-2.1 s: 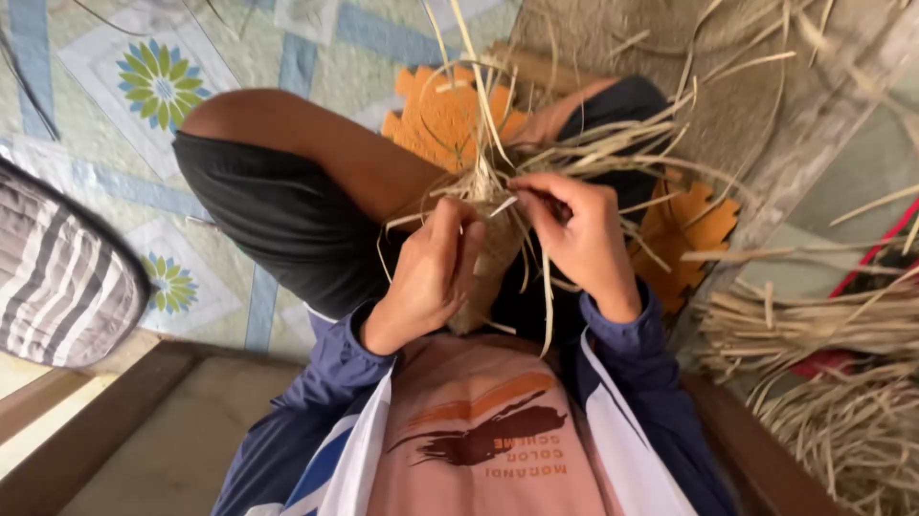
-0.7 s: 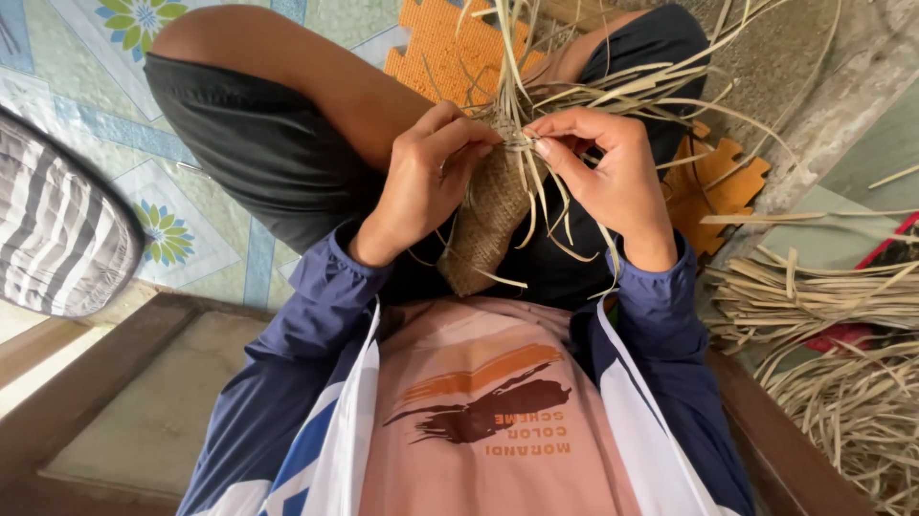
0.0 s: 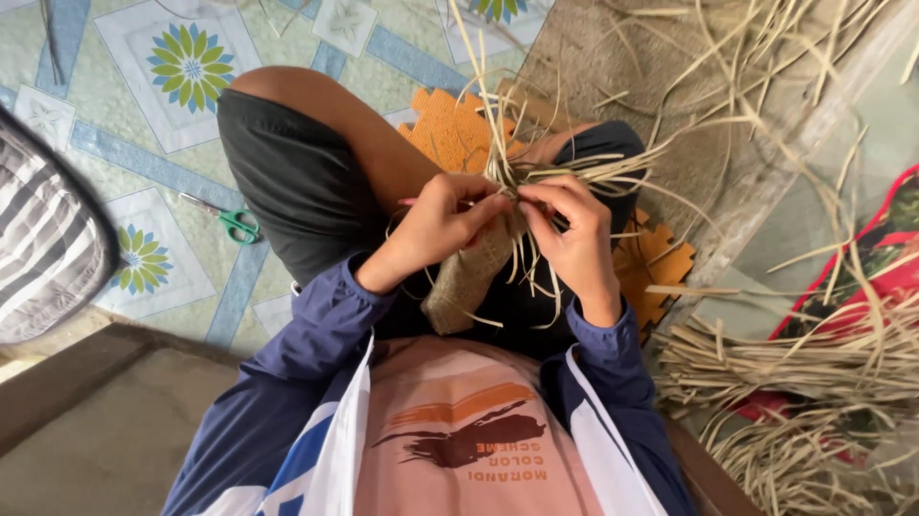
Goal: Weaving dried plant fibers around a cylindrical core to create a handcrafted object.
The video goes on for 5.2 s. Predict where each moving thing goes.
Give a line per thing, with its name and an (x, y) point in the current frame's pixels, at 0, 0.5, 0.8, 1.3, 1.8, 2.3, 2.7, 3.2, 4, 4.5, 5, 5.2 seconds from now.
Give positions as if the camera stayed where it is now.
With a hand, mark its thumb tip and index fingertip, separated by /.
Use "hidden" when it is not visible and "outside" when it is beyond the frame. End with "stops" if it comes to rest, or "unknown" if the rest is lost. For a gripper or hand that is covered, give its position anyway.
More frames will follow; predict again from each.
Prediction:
woven straw cylinder: (478, 258) (483, 254) (492, 250) (498, 257) (496, 257) (493, 261) (491, 261) (483, 265) stops
pink-handled metal weaving tool: (448, 201) (457, 186) (465, 184) (485, 200) (504, 216) hidden hidden hidden (482, 188) (494, 189) (465, 221) (468, 223)
left hand: (502, 200)/(499, 221) (528, 211)/(526, 203) (517, 205)/(513, 200) (526, 206)/(524, 207) (519, 214)/(523, 216) (511, 216)/(519, 218) (515, 213)/(514, 220) (524, 227)/(523, 207) (518, 221)/(512, 218) (519, 225)/(525, 206) (515, 237)/(503, 225) (522, 230)/(511, 215)
right hand: (521, 201)/(517, 189) (533, 205)/(536, 194) (556, 200)/(561, 205) (556, 205)/(561, 209) (557, 213)/(563, 218) (555, 212)/(561, 217) (550, 216)/(556, 221) (532, 233)/(544, 214) (544, 204)/(535, 204) (545, 200)/(538, 193) (539, 215)/(541, 204) (535, 220)/(538, 201)

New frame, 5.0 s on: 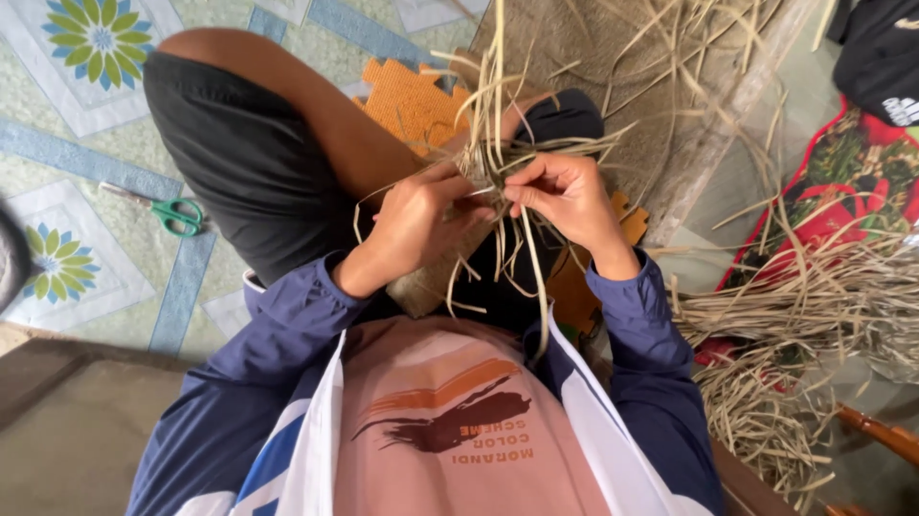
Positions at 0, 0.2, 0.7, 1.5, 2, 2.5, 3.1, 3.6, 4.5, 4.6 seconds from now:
pink-handled metal weaving tool: (438, 202) (440, 205) (441, 198) (421, 196) (411, 193) (423, 159) (418, 156) (432, 168) (394, 207) (398, 214)
left hand: (490, 215)/(476, 204) (496, 208)/(484, 195) (489, 214)/(475, 195) (458, 199)/(445, 198) (462, 194)/(449, 195) (462, 186)/(457, 176) (462, 170)/(486, 156) (480, 194)/(492, 163) (436, 210)/(430, 204) (446, 223)/(439, 227)
right hand: (510, 194)/(511, 183) (506, 199)/(508, 180) (508, 201)/(508, 184) (509, 188)/(510, 166) (505, 180)/(503, 176) (491, 159)/(478, 157) (490, 195)/(495, 195) (488, 204)/(494, 200) (492, 177)/(494, 168) (483, 179)/(489, 165)

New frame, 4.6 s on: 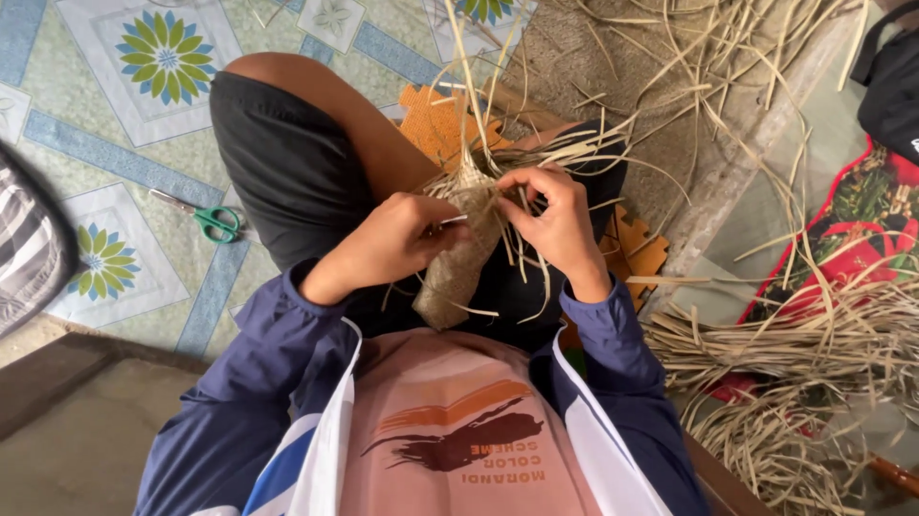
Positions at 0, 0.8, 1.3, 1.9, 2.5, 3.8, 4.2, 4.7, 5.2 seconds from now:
woven straw cylinder: (464, 251) (484, 253) (481, 251) (480, 254) (475, 260) (477, 257) (472, 257) (477, 242) (477, 248)
pink-handled metal weaving tool: (414, 226) (441, 240) (431, 227) (431, 218) hidden (459, 201) (453, 197) hidden hidden
left hand: (459, 237)/(452, 240) (496, 220)/(508, 214) (477, 208)/(494, 206) (496, 206)/(495, 214) (493, 204)/(493, 204) (570, 175)/(566, 180) (548, 197)/(540, 204) (493, 196)/(488, 189) (471, 192)/(492, 194)
right hand: (495, 198)/(502, 184) (526, 217)/(526, 187) (527, 210)/(529, 180) (526, 210)/(527, 182) (522, 207)/(528, 175) (560, 190)/(561, 186) (561, 193)/(560, 204) (541, 199)/(550, 207) (546, 202)/(549, 208)

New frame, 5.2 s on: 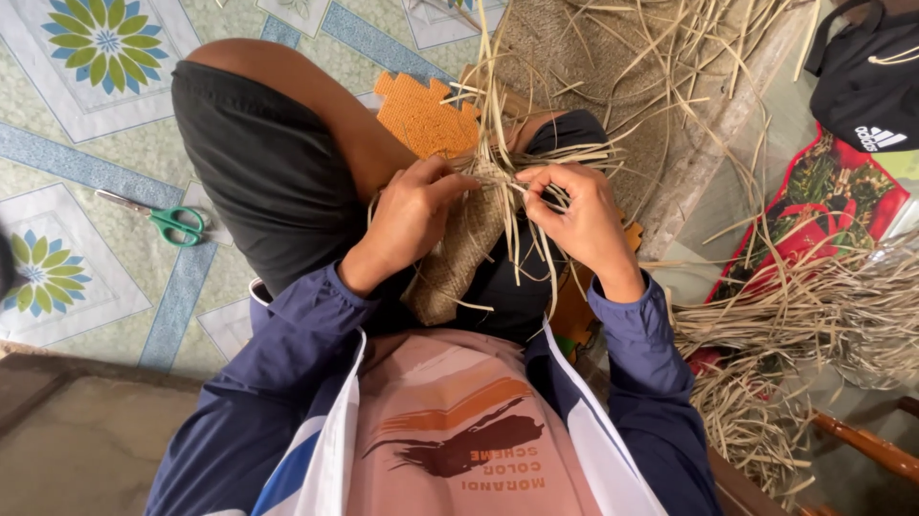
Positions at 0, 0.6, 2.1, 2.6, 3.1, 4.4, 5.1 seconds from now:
woven straw cylinder: (462, 245) (460, 252) (468, 249) (492, 244) (515, 265) (531, 263) (523, 242)
pink-handled metal weaving tool: hidden (425, 189) (488, 151) (492, 138) (508, 162) (492, 176) (477, 174)
left hand: (453, 188)/(476, 189) (451, 190)/(476, 194) (520, 187)/(493, 188) (524, 160)/(512, 170) (545, 183)/(559, 148) (541, 191)/(555, 154) (538, 183)/(543, 168)
right hand: (531, 195)/(535, 202) (526, 203)/(537, 205) (515, 196)/(526, 199) (497, 285)/(489, 264) (547, 221)/(545, 209) (549, 199)/(551, 193) (477, 254)/(480, 247)

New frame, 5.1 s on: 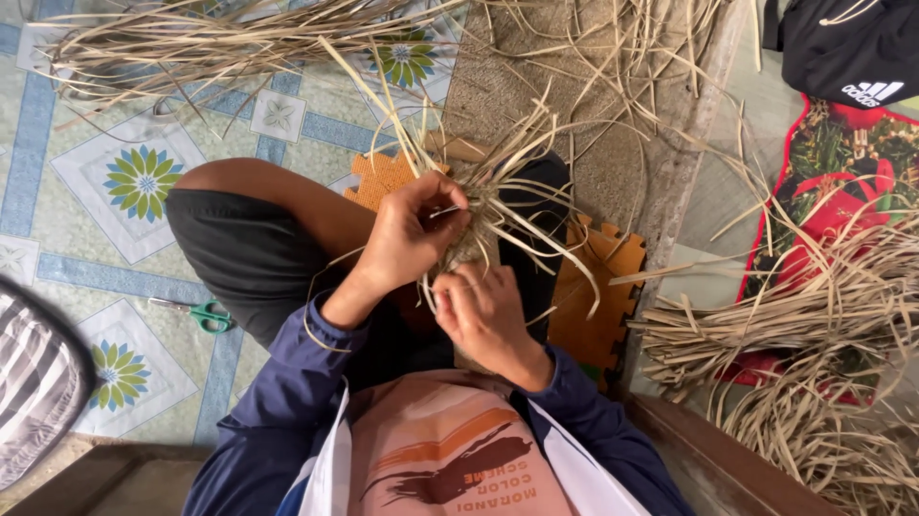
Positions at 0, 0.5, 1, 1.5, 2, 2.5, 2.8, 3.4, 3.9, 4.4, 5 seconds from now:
woven straw cylinder: (474, 272) (454, 292) (425, 289) (423, 294) (426, 297) (433, 301) (434, 278) (444, 283) (452, 287) (456, 285) (435, 299)
pink-handled metal weaving tool: (414, 221) (406, 236) (400, 234) (401, 235) (395, 236) (391, 250) (400, 261) (373, 274) (359, 284) (341, 282) (405, 256)
left hand: (472, 217)/(471, 203) (444, 243)/(457, 220) (435, 244)/(444, 229) (437, 241)/(442, 231) (444, 253)/(443, 236) (444, 244)/(445, 234) (421, 260)/(418, 250) (398, 285)/(395, 286) (378, 294)/(374, 299) (365, 290)/(363, 295) (436, 258)/(432, 250)
right hand: (437, 291)/(439, 285) (482, 249)/(489, 254) (467, 240)/(465, 235) (460, 224)/(458, 222) (448, 239)/(455, 227) (451, 225)/(442, 225) (459, 203)/(448, 194) unknown

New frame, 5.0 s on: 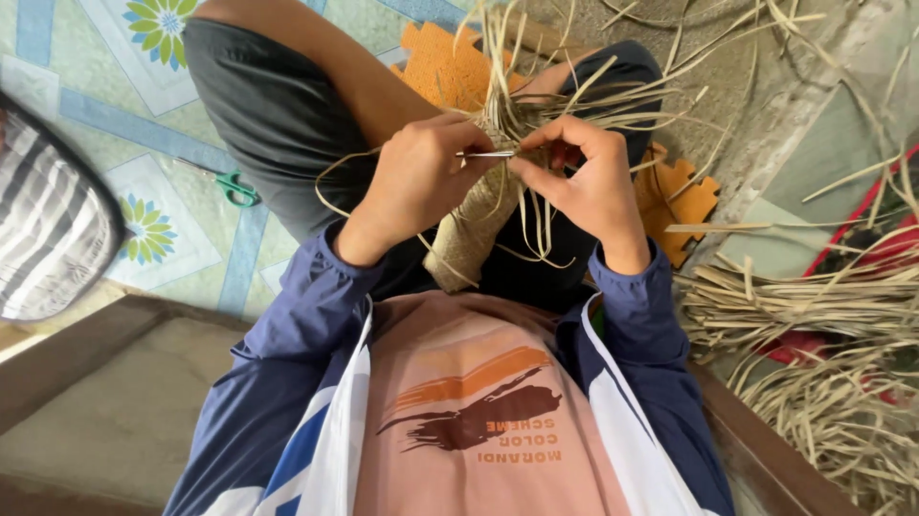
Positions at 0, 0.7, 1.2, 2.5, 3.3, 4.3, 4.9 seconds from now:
pink-handled metal weaving tool: (452, 155) (454, 183) (463, 169) (464, 148) (466, 155) (430, 183) (433, 171)
left hand: (489, 164)/(486, 153) (492, 192)/(492, 152) (504, 173)/(495, 158) (509, 172)/(505, 152) (519, 160)/(512, 141) (486, 161)/(490, 170) (489, 157)/(492, 166)
right hand: (519, 162)/(523, 148) (528, 168)/(522, 138) (543, 168)/(526, 159) (516, 170)/(524, 145) (524, 168)/(530, 147) (533, 149)/(535, 143) (540, 159)/(541, 129)

